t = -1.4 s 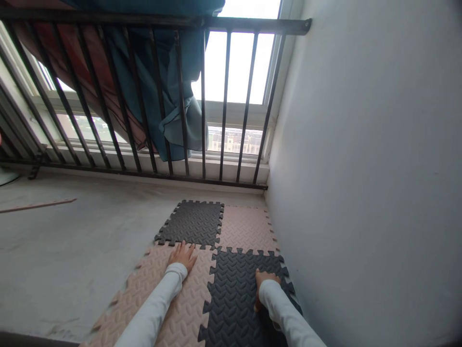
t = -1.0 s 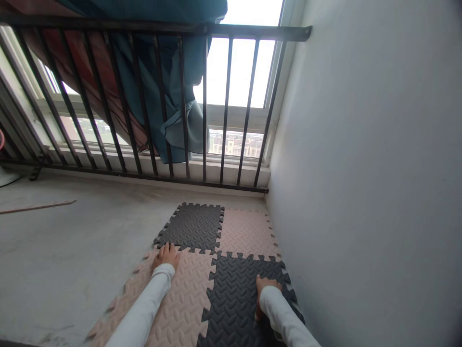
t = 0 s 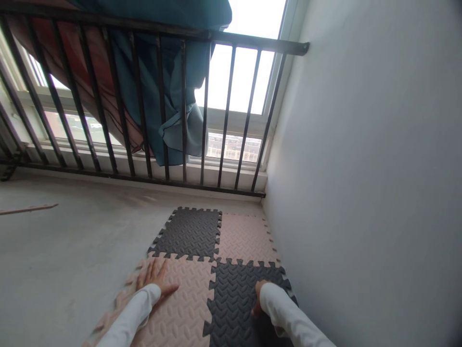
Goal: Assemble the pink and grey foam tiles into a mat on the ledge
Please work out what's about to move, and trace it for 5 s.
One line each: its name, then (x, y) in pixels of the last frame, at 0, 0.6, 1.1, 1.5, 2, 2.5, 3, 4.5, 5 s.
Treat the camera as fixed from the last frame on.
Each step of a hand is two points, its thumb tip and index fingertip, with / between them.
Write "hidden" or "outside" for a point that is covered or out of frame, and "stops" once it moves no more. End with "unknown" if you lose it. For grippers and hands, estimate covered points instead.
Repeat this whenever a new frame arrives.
right hand: (250, 315)/(250, 283) (209, 252)/(215, 239) (210, 236)/(216, 233) (210, 229)/(216, 222) (210, 223)/(217, 218) stops

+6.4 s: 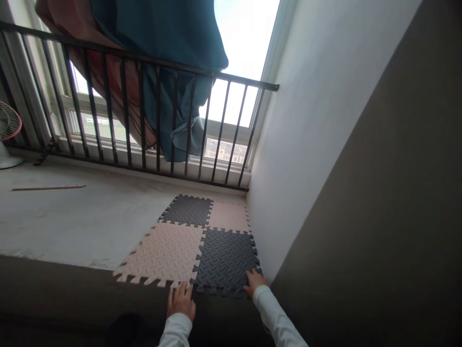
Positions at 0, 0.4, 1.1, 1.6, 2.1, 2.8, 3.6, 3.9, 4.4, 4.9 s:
right hand: (245, 290)/(246, 273) (239, 291)/(241, 268) (239, 291)/(237, 266) (239, 291)/(237, 267) unknown

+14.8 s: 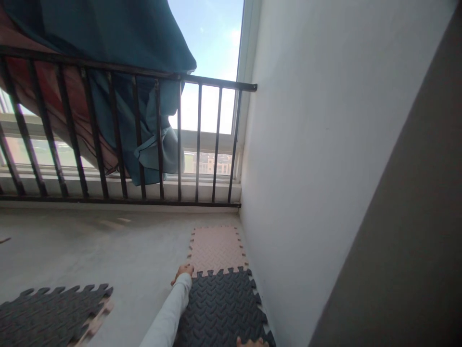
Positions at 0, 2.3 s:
grey foam tile: (220, 310) (220, 331)

